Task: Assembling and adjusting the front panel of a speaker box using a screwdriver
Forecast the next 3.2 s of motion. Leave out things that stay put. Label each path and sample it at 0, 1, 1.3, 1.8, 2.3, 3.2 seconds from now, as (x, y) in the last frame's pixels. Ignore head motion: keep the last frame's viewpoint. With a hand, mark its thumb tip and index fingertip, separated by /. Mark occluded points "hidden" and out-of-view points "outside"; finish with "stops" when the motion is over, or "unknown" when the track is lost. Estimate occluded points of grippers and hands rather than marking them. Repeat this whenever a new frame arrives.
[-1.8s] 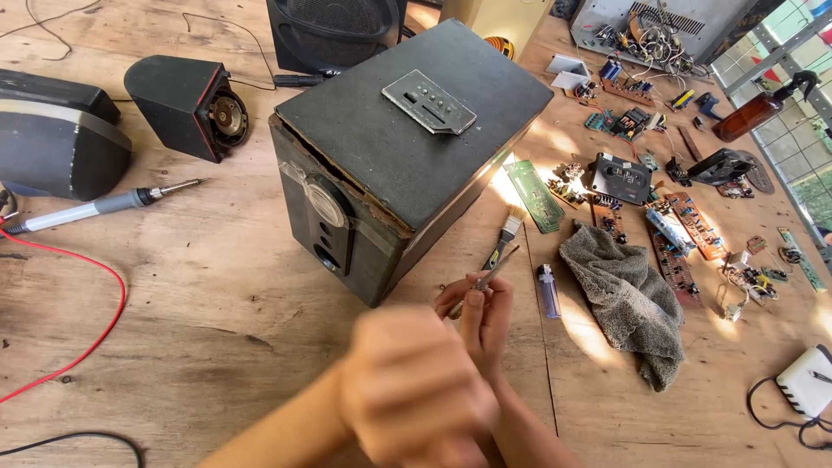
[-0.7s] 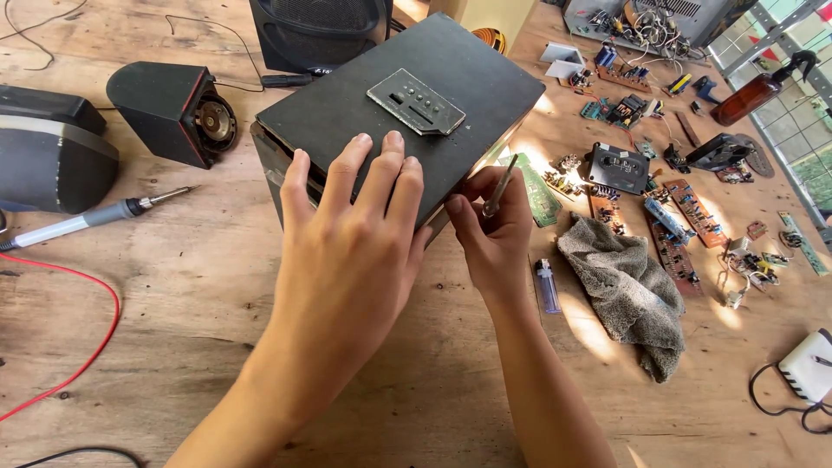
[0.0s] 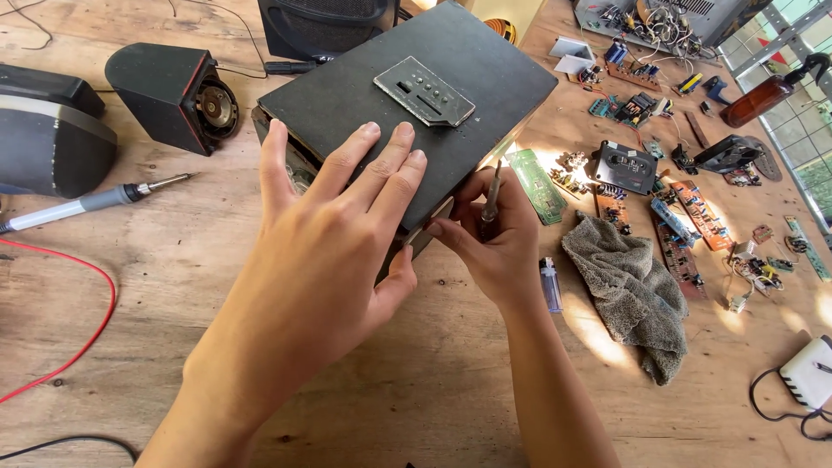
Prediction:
black wooden speaker box: (400, 134) (405, 127) (405, 129) (406, 143) (403, 153) (421, 171)
clear-handled tester screwdriver: (491, 202) (508, 189) (517, 188) (503, 183) (582, 156) (565, 191)
left hand: (409, 248)/(416, 157) (401, 238)/(419, 157) (412, 243)/(419, 159) (330, 117)/(289, 84) (376, 183)/(329, 105) (429, 284)/(332, 149)
right hand: (431, 222)/(468, 213) (447, 198)/(481, 211) (464, 181)/(490, 189) (515, 193)/(514, 141) (568, 177)/(590, 153) (577, 201)/(598, 182)

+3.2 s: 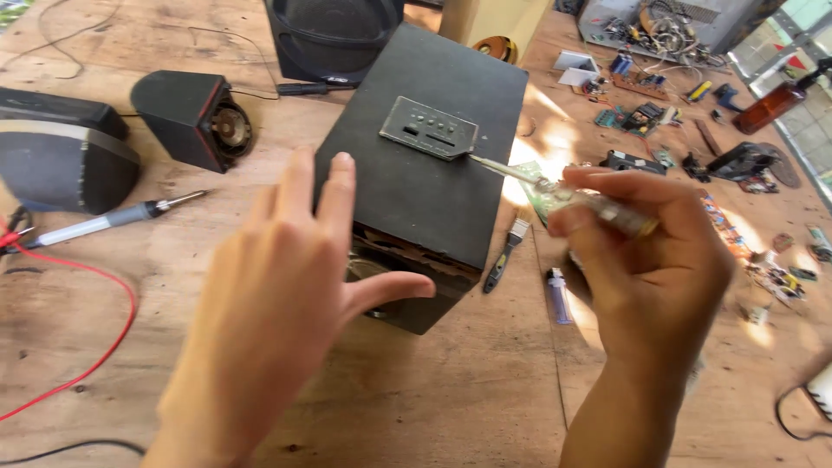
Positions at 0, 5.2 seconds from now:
left hand: (431, 286)/(337, 158) (447, 278)/(337, 160)

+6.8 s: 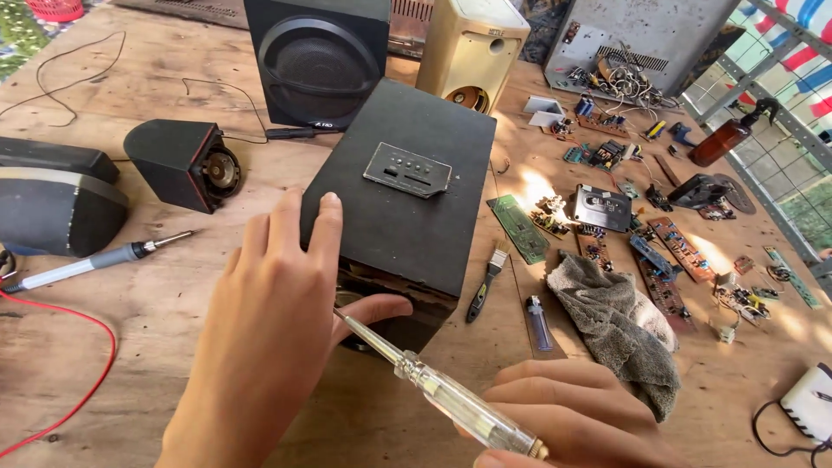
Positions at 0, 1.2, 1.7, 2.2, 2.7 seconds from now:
clear-handled tester screwdriver: (435, 385) (471, 350) (496, 333) (532, 308) (536, 233)
right hand: (475, 452)/(466, 426) outside/(714, 381) unknown

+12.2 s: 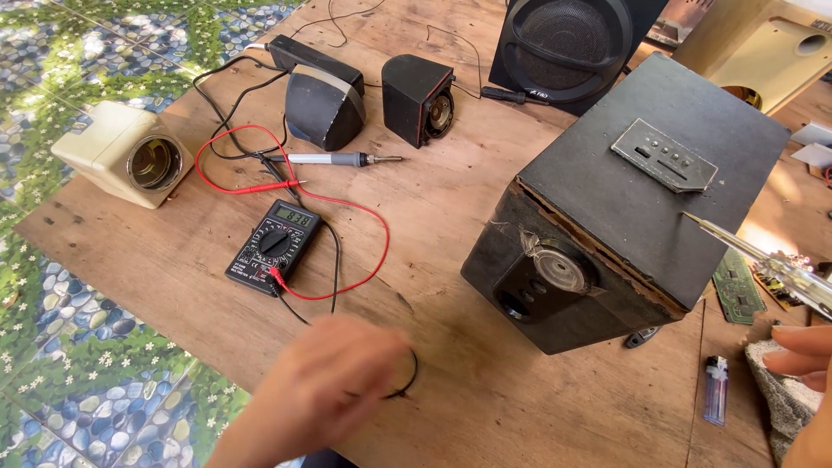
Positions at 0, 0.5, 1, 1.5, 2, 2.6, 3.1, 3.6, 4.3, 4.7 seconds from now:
clear-handled tester screwdriver: hidden hidden hidden outside outside outside (820, 321) (798, 327) (826, 368) (765, 310)
left hand: (382, 373)/(398, 343) (727, 421)/(729, 271) (695, 331)/(696, 279) (681, 401)/(703, 277) (701, 430)/(703, 309) (709, 348)/(708, 309) (710, 343)/(713, 305) (708, 342)/(710, 303) (705, 345)/(710, 304) (707, 354)/(711, 309)

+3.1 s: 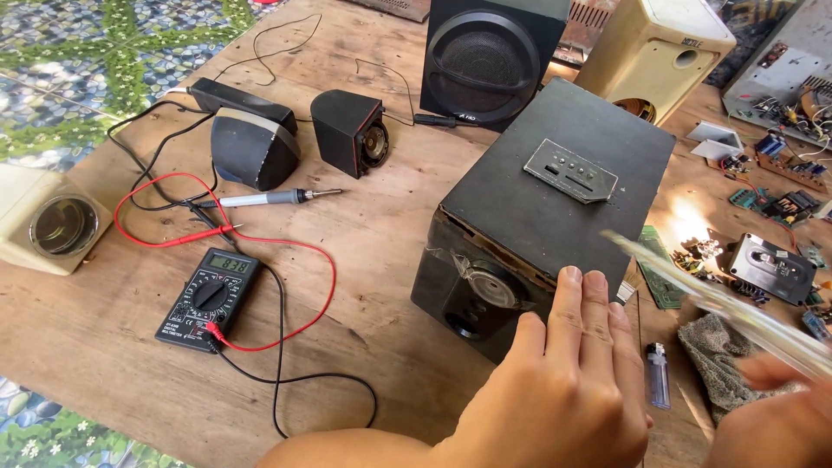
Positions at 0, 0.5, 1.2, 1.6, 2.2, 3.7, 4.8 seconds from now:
clear-handled tester screwdriver: (718, 302) (701, 311) (729, 344) (667, 303) (696, 346) (725, 384) (766, 395)
left hand: (619, 344)/(618, 308) (618, 344)/(616, 306) (616, 347)/(616, 307) (619, 355)/(618, 311) (631, 381)/(612, 337) (572, 438)/outside (568, 435)/(567, 463)
right hand: (819, 370)/(788, 356) (790, 348)/(788, 327) (811, 393)/(757, 372) (755, 349)/(739, 315) (748, 362)/(742, 339) outside outside

